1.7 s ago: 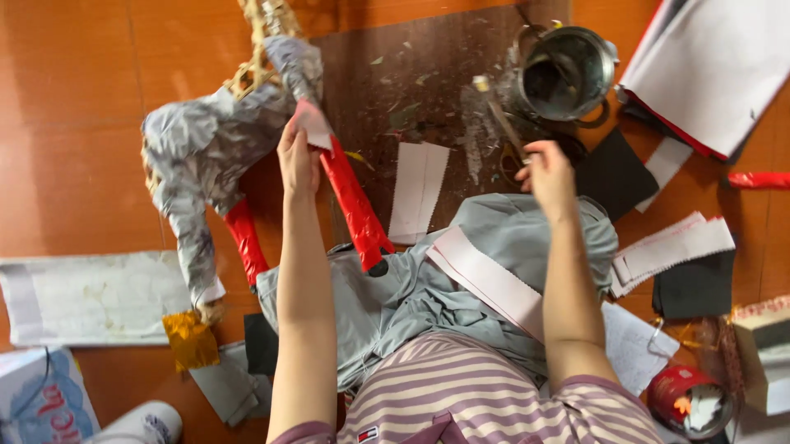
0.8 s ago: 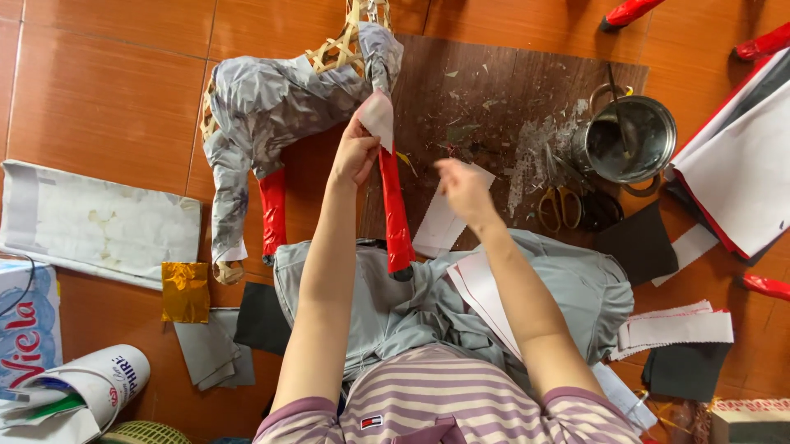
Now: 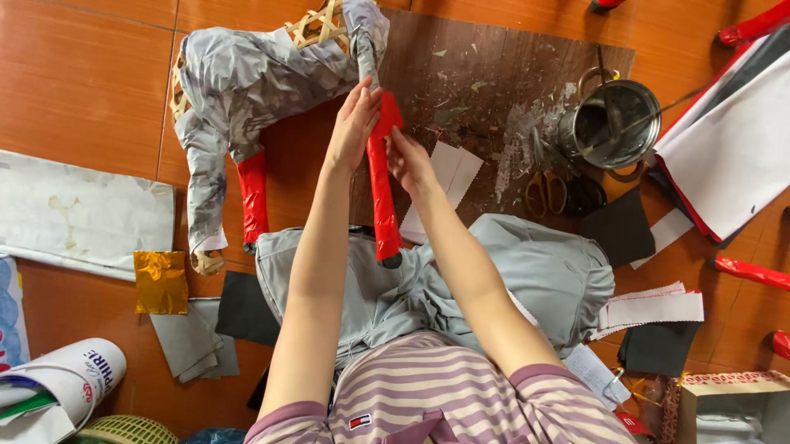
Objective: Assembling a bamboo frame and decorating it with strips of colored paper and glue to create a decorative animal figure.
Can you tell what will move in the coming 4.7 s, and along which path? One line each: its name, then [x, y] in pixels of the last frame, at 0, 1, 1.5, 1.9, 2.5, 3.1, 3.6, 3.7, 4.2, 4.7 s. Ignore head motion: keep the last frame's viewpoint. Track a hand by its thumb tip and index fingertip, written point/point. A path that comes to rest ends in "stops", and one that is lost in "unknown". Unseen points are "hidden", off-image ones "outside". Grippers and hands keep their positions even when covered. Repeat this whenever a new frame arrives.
paper-covered bamboo animal figure: [269, 84] [256, 77] [259, 104] [274, 122] [356, 152] [360, 197] stops
bunch of black paper sheets: [247, 308] [247, 308] [247, 308] [247, 308] [247, 308] [247, 308] [246, 323] [247, 320] [344, 291] [367, 305]
left hand: [362, 91]/[368, 76] [370, 178]/[331, 143] [214, 302]/[207, 275] [181, 276]/[189, 255] [375, 253]/[373, 237] [245, 295]/[246, 300] [262, 331]/[258, 333] [253, 327]/[249, 329] [357, 330]/[354, 328] [342, 309]/[322, 296]
right hand: [396, 129]/[392, 137] [366, 97]/[359, 88] [385, 104]/[356, 123] [406, 265]/[395, 247] [597, 260]/[596, 247] [601, 276]/[590, 285] [481, 258]/[474, 258] [462, 267]/[456, 269] [383, 302]/[392, 301] [408, 303]/[408, 303]

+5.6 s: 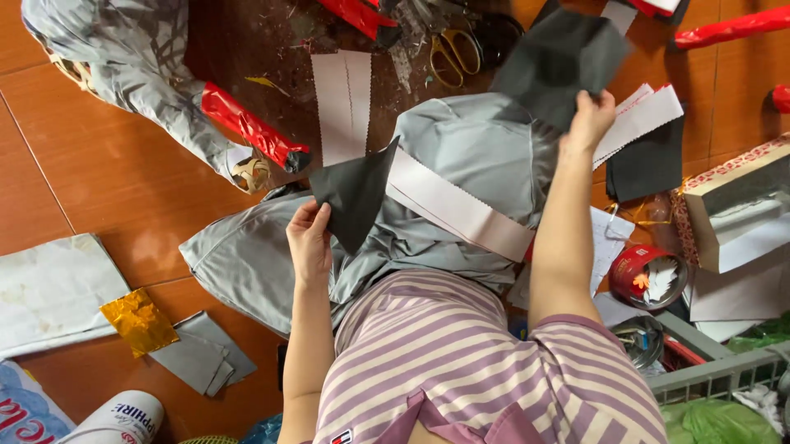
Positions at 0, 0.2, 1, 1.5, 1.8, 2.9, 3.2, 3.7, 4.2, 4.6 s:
single black paper square: [355, 191] [359, 196] [338, 191] [335, 198] [320, 208] [295, 214] [288, 214] [294, 214] stops
bunch of black paper sheets: [562, 68] [569, 71] [586, 80] [549, 78] [526, 72] [531, 65] [578, 121] [599, 138] [593, 165] [608, 163]
black paper sheet: [555, 66] [555, 66] [555, 66] [555, 66] [555, 66] [537, 56] [588, 119] [609, 136] [598, 165] [615, 164]
stack of black paper squares: [647, 163] [647, 163] [647, 163] [647, 163] [647, 163] [647, 163] [647, 163] [647, 163] [632, 160] [631, 165]
left hand: [325, 206]/[322, 199] [321, 203]/[319, 199] [299, 197]/[294, 195] [298, 196]/[298, 190] [287, 201]/[285, 197] [275, 218]/[276, 210] [272, 220]/[275, 212] [275, 220]/[278, 213] stops
right hand: [575, 92]/[581, 86] [569, 101]/[576, 104] [596, 107]/[608, 105] [558, 94]/[559, 87] [530, 93]/[541, 90] [530, 91]/[544, 96] [583, 146]/[586, 144] [606, 164]/[605, 162] [598, 188]/[607, 204] [608, 181]/[616, 188]

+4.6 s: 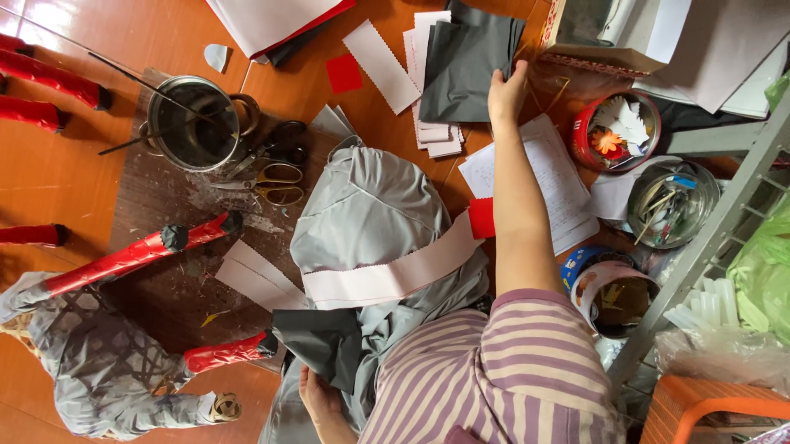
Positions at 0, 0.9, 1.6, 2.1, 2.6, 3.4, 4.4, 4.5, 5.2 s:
single black paper square: [321, 342] [324, 340] [325, 336] [324, 333] [329, 338] [338, 337] [316, 348] [312, 348] [321, 317]
bunch of black paper sheets: [469, 68] [618, 8] [618, 8] outside outside outside stops
open patterned cardboard box: [614, 33] [614, 33] [614, 33] outside outside [653, 22] stops
thin gold ribbon: [553, 89] [585, 50] [378, 59] [441, 22] stops
left hand: [313, 360]/[311, 352] [318, 357]/[315, 349] [316, 354]/[313, 348] [317, 352]/[315, 345] [321, 354]/[320, 346] [332, 355]/[330, 344] [304, 383]/[297, 370] [303, 385]/[295, 370] [312, 339]/[316, 316]
right hand: [497, 67]/[511, 62] [620, 25]/[623, 27] [422, 49]/[408, 50] [567, 21]/[572, 5] outside [583, 21]/outside [316, 327]/[310, 322] [307, 328]/[301, 322] [294, 315]/[276, 303]

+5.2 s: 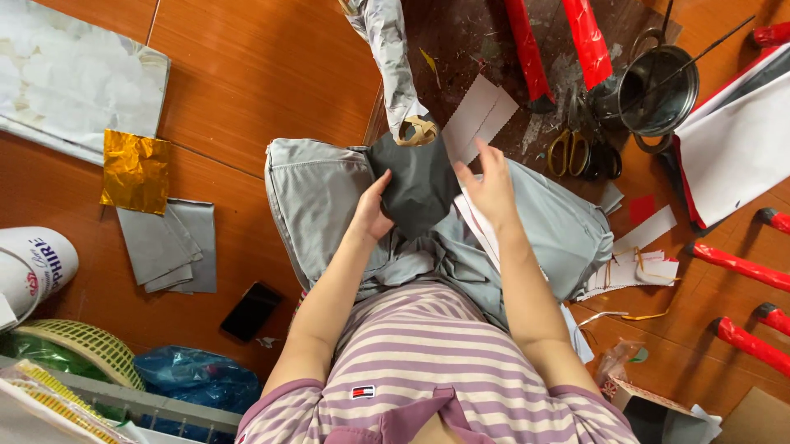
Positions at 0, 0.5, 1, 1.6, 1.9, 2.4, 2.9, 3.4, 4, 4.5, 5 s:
paper-covered bamboo animal figure: [384, 31] [384, 31] [384, 31] outside outside outside [394, 21] [397, 26] [409, 27] [419, 35] outside
single black paper square: [413, 183] [440, 138] [419, 132] [410, 142] [415, 143] [424, 151] [434, 148] [432, 138] [417, 166] [403, 160] [388, 168]
long red paper strip with white back: [479, 232] [479, 232] [479, 232] [479, 232] [479, 232] [479, 232] [479, 232] [479, 232] [479, 232] [522, 246] [560, 237]
left hand: [388, 171]/[409, 174] [382, 153]/[395, 147] [373, 152]/[406, 147] [411, 148]/[415, 135] [406, 139]/[412, 133] [409, 126]/[398, 105] [416, 131]/[408, 111] [420, 133]/[417, 118] [400, 140]/[417, 121] [402, 135]/[403, 136] [391, 144]/[400, 141]
right hand: [451, 170]/[461, 149] [479, 145]/[492, 117] [438, 165]/[437, 156] [426, 129]/[429, 124] [422, 134]/[426, 132] [415, 124]/[432, 123] [473, 162]/[467, 154] [436, 132]/[450, 114] [377, 115]/[407, 53] [495, 199]/[509, 200] [552, 213]/[551, 210]

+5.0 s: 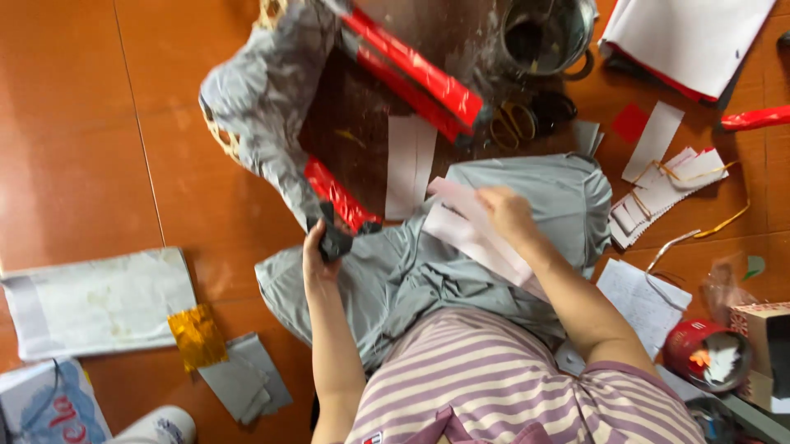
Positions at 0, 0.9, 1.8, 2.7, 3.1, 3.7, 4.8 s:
paper-covered bamboo animal figure: [278, 84] [273, 62] [240, 165] [264, 152] [263, 152] [257, 162] [269, 138]
red paper strip with white back: [365, 30] [375, 24] [309, 87] [337, 57] [336, 62] [330, 77] [363, 59]
single black paper square: [332, 241] [329, 232] [335, 261] [361, 238] [363, 240] [358, 249] [367, 243]
long red paper strip with white back: [479, 222] [531, 100] [300, 291] [298, 243] [304, 232] [303, 207] [260, 271]
left hand: [320, 222]/[330, 214] [318, 215]/[327, 209] [289, 245]/[314, 236] [327, 240]/[323, 238] [332, 237]/[319, 228] [344, 236]/[334, 223] [306, 259]/[271, 265]
right hand: [485, 195]/[485, 193] [525, 24]/[512, 9] [338, 245]/[311, 252] [350, 213]/[353, 215] [355, 211]/[359, 211] [398, 150]/[403, 154] [327, 219]/[328, 219]

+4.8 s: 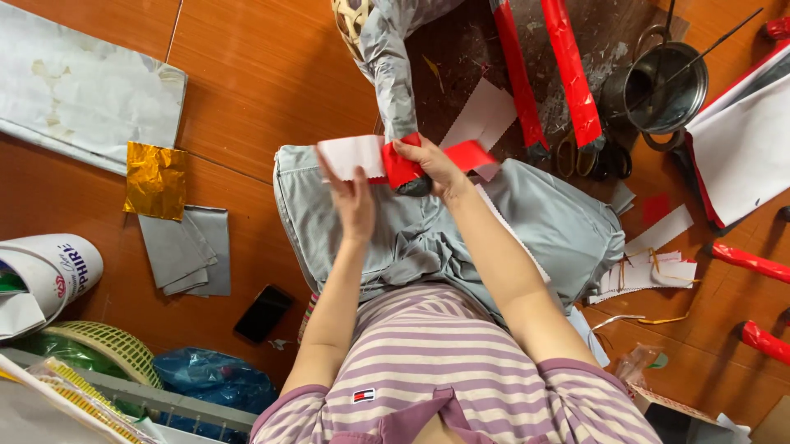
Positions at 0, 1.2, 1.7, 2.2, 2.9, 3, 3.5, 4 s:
paper-covered bamboo animal figure: [407, 19] [413, 17] [417, 14] [414, 6] [419, 1] [419, 4] [418, 0] outside
red paper strip with white back: [554, 15] [548, 11] [553, 5] [545, 1] outside outside outside outside
single black paper square: [415, 187] [408, 195] [411, 194] [400, 196] [401, 195] [401, 196] [410, 190] [409, 191]
long red paper strip with white back: [385, 160] [429, 142] [411, 139] [336, 66] [423, 124] [430, 123] [403, 137] [364, 122]
left hand: [353, 165]/[313, 148] [419, 161]/[402, 130] [420, 164]/[377, 119] [350, 61]/[331, 40] [414, 138]/[393, 111] [415, 140]/[393, 112] [416, 138]/[389, 105] [327, 93]/[270, 77]
right hand: [396, 140]/[389, 140] [438, 146]/[434, 154] [390, 116]/[379, 123] [379, 137]/[405, 98] [456, 118]/[448, 116] [478, 125]/[470, 133] [382, 100]/[391, 113] [390, 99]/[383, 110]

